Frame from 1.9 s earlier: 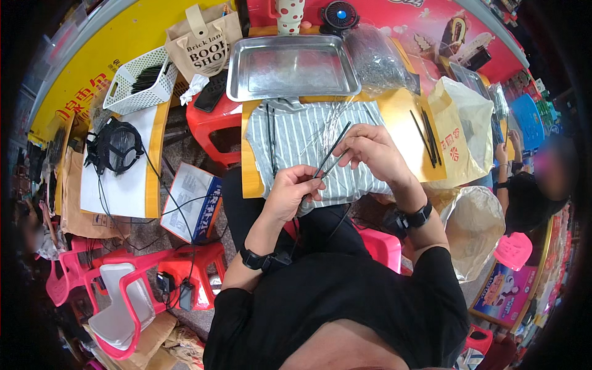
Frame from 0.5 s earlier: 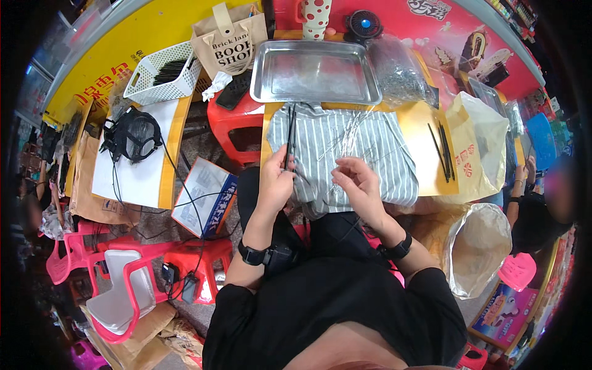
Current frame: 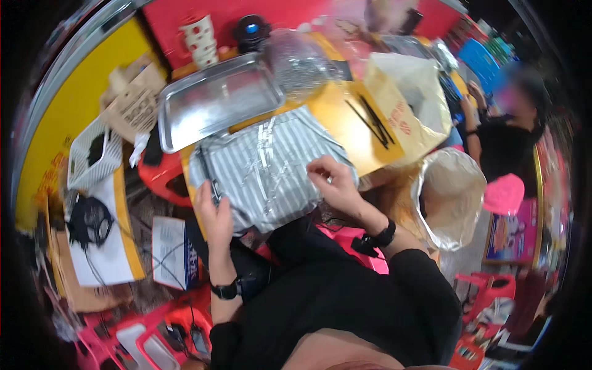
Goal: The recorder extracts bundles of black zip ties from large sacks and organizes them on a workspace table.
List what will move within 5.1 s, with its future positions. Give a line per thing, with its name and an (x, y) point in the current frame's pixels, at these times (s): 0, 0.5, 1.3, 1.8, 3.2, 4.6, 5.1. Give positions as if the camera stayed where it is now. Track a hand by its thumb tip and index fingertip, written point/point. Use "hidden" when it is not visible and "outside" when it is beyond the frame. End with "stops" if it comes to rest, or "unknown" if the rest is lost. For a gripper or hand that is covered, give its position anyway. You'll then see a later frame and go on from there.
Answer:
black zip tie pair: (374, 120) (374, 120) (378, 128) (372, 148) (247, 168) (263, 166) (268, 171)
left hand: (223, 199)/(207, 182) (237, 203)/(227, 181) (285, 201)/(283, 182) (367, 173)/(371, 175) (267, 207)/(267, 200) (274, 210)/(270, 200) (275, 216)/(270, 203)
right hand: (312, 177)/(312, 170) (374, 141)/(378, 136) (376, 136)/(375, 142) (375, 162)/(369, 163) (323, 141)/(329, 130) (305, 154)/(298, 152) (290, 170)/(282, 167)

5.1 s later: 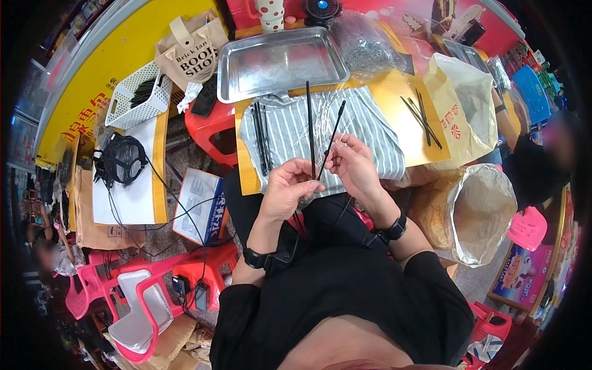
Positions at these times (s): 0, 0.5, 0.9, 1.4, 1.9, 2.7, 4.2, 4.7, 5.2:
black zip tie pair: (320, 137) (320, 138) (320, 138) (322, 145) (326, 155) (323, 147) (258, 130) (262, 136) (262, 136)
black zip tie pair: (422, 121) (422, 121) (422, 121) (422, 121) (422, 121) (422, 121) (422, 121) (417, 117) (318, 143)
left hand: (317, 184)/(315, 170) (315, 185)/(314, 171) (315, 186)/(315, 172) (314, 186)/(314, 173) (302, 186)/(301, 178) (312, 172)/(315, 169) (266, 168)/(260, 146) (289, 167)/(286, 148) (334, 166)/(338, 169)
right hand: (339, 142)/(332, 138) (336, 143)/(329, 139) (335, 143)/(329, 141) (335, 142)/(330, 142) (353, 117)/(346, 128) (346, 129)/(339, 136) (376, 148)/(379, 139) (426, 137)/(430, 130) (337, 176)/(340, 166)

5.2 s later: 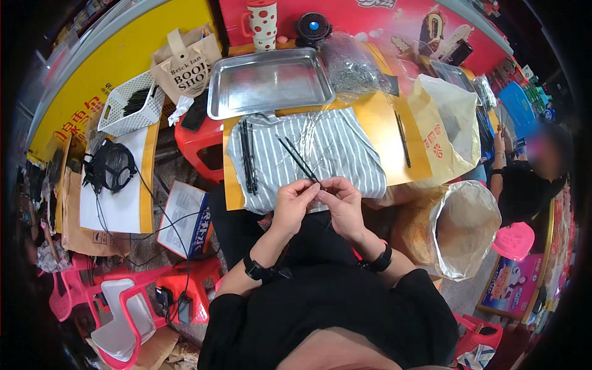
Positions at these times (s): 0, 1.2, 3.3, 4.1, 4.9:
black zip tie pair: (301, 162) (290, 160) (295, 162) (307, 169) (306, 172)
left hand: (316, 184)/(319, 187) (297, 204)/(295, 170) (299, 207)/(297, 172) (300, 206)/(304, 197) (300, 204)/(303, 194)
right hand: (318, 194)/(321, 184) (324, 158)/(324, 155) (309, 175)/(308, 172) (330, 144)/(325, 152) (330, 155)/(323, 160)

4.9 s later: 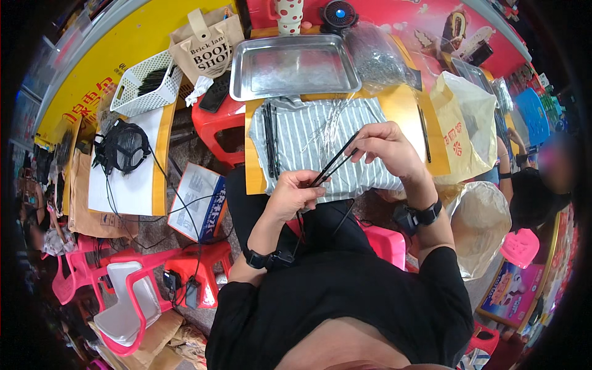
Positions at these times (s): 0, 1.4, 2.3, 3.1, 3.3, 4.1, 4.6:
black zip tie pair: (337, 160) (335, 156) (261, 130) hidden hidden hidden hidden
bunch of black zip ties: (271, 140) (271, 140) (271, 140) (274, 122) (276, 124) (253, 61) (264, 71)
left hand: (325, 191)/(327, 182) (321, 180)/(325, 178) (264, 160)/(255, 138) (272, 148)/(262, 137) (270, 148)/(262, 144) (253, 73)/(247, 74) (285, 160)/(285, 142)
right hand: (360, 144)/(353, 148) (332, 172)/(334, 170) (384, 158)/(384, 156) (425, 150)/(427, 147) (425, 150)/(427, 147) (426, 156)/(427, 151) (424, 152)/(424, 146)

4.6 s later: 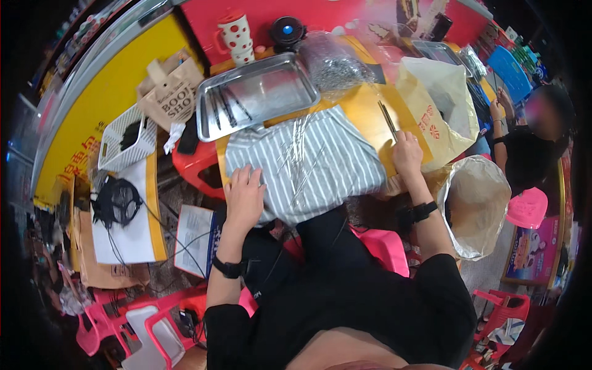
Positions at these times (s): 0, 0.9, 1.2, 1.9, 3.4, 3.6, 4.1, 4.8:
black zip tie pair: (388, 122) (297, 189) (281, 183) (280, 180) (282, 172) (285, 170) (287, 167) (294, 173)
left hand: (261, 188)/(257, 171) (311, 201)/(317, 202) (297, 198)/(300, 203) (300, 206)/(298, 201) (300, 202)/(299, 197) (302, 201)/(301, 196) (304, 206)/(299, 196) (301, 212)/(298, 194)
right hand: (399, 144)/(399, 138) (322, 202)/(319, 197) (322, 160)/(324, 156) (313, 146)/(309, 136) (339, 165)/(336, 160) (343, 172)/(339, 165) (339, 190)/(335, 188) (316, 185)/(313, 182)

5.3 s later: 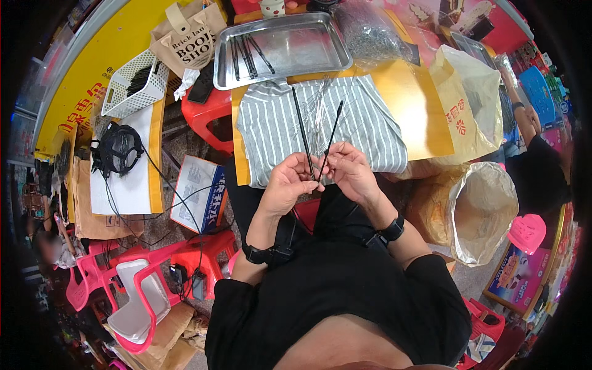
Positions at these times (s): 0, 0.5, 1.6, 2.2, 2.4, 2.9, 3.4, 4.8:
black zip tie pair: (315, 138) (322, 142) (327, 155) (321, 146) (321, 147) (271, 98) (235, 52) hidden
left hand: (317, 183)/(318, 161) (315, 191)/(317, 167) (317, 179)/(322, 173) (315, 176)/(317, 171) (315, 174)/(316, 171) (273, 121)/(277, 103) (234, 64)/(229, 55) (269, 140)/(266, 128)
right hand: (332, 157)/(330, 152) (340, 152)/(336, 149) (360, 138)/(349, 143) (322, 168)/(322, 159) (322, 166)/(323, 159) (334, 149)/(333, 134) (383, 129)/(383, 124) (484, 118)/(480, 119)

